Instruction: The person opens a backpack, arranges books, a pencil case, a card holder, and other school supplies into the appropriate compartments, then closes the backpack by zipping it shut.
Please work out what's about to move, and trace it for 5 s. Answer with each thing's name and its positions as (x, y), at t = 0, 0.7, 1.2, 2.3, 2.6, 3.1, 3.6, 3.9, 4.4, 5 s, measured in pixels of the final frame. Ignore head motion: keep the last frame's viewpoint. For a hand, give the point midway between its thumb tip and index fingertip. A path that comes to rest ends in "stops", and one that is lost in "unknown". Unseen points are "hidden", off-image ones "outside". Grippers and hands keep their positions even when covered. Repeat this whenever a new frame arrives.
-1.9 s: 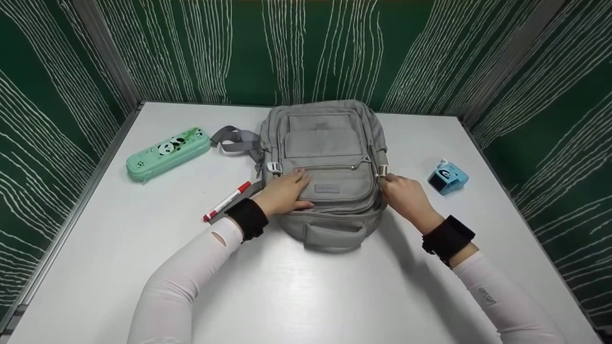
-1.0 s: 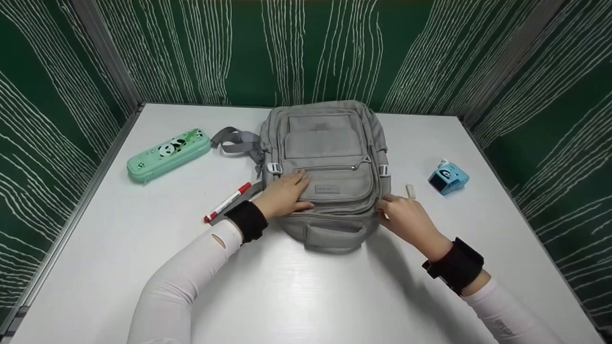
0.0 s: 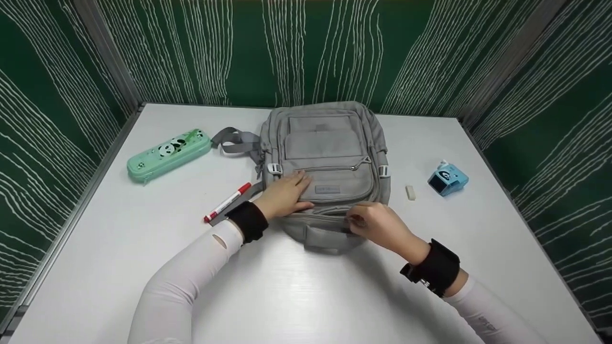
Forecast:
gray backpack: (323, 172) (324, 172) (324, 173) (328, 158) stops
left hand: (325, 189) (324, 189) (311, 209) (344, 205) (330, 198) (310, 183) (325, 190) (336, 195) (333, 193) (309, 181)
right hand: (363, 219) (343, 221) (345, 221) (354, 214) (357, 214) (357, 214) (361, 211) (365, 207) (367, 205) (371, 203)

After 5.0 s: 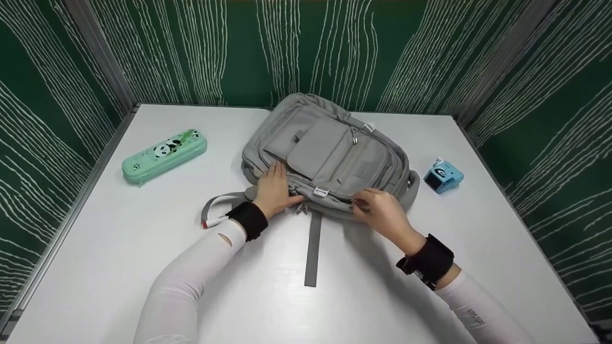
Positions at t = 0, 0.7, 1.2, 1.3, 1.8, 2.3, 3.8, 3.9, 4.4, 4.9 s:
left hand: (305, 180) (316, 186) (317, 186) unknown
right hand: (367, 202) (370, 196) (369, 198) (370, 200) (357, 199) (342, 189) (341, 190) (347, 191) (381, 199) (369, 202)

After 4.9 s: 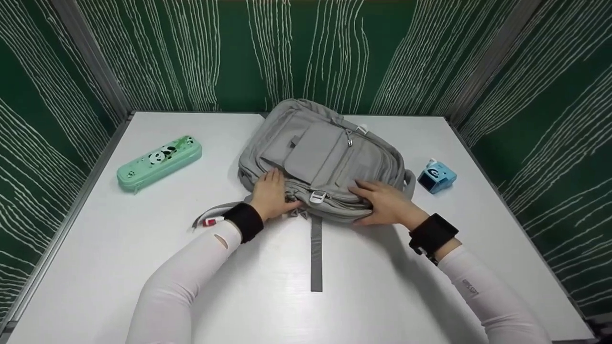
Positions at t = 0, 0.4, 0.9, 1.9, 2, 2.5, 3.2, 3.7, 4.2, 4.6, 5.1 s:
left hand: (303, 186) (287, 176) (277, 168) (332, 210) (330, 210) (307, 207) (302, 205) (311, 196) (308, 198) (308, 197) (309, 192)
right hand: (364, 204) (346, 213) (330, 217) (367, 202) (366, 202) (347, 208) (339, 210) (375, 190) (438, 173) (454, 176) (453, 177)

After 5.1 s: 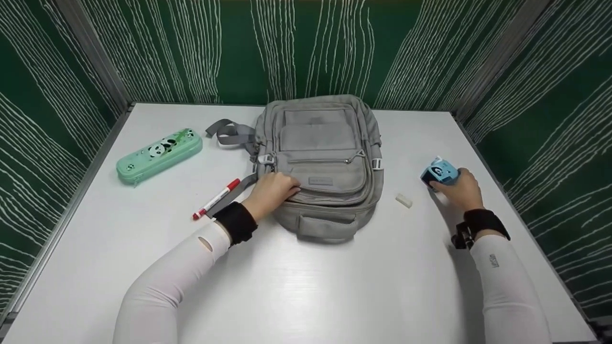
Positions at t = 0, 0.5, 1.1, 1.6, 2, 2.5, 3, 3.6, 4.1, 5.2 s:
blue panda pencil sharpener: (439, 173) (429, 177) (407, 182) (401, 185) (377, 188) (350, 176) (340, 161) hidden hidden hidden
left hand: (310, 187) (312, 177) (315, 160) (314, 146) (315, 144) (315, 142) (315, 139) (315, 140) (314, 141) (313, 164)
right hand: (458, 174) (447, 176) (427, 181) (419, 185) (395, 185) (364, 169) (355, 151) (345, 148) (350, 149) (367, 162)

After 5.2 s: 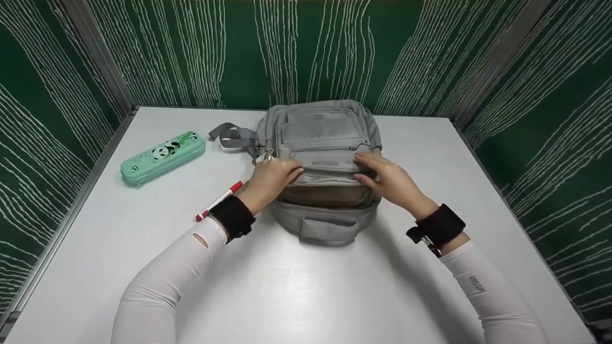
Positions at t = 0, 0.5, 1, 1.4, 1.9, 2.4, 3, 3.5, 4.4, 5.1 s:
mint green panda pencil case: (163, 158) (163, 158) (163, 158) (163, 158) (163, 158) (165, 157) (168, 155) (172, 157) (189, 171) (244, 193)
left hand: (315, 167) (314, 181) (312, 181) (295, 174) (209, 162) (156, 168) (157, 167) (162, 172) (177, 181) (228, 197)
right hand: (368, 165) (355, 181) (354, 179) (356, 176) (355, 177) (356, 177) (355, 177) (355, 177) (359, 158) (360, 150)

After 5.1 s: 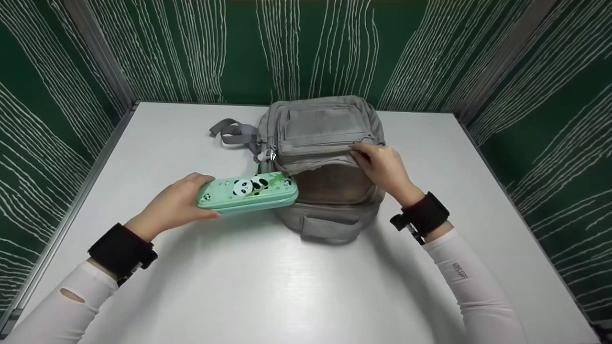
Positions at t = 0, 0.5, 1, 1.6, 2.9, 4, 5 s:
mint green panda pencil case: (247, 192) (282, 184) (305, 173) (299, 178) (299, 178) hidden hidden
left hand: (230, 196) (270, 190) (296, 179) (291, 180) (303, 183) (281, 156) (291, 150)
right hand: (363, 148) (363, 148) (364, 146) (363, 145) (362, 147) (361, 172) (357, 184)

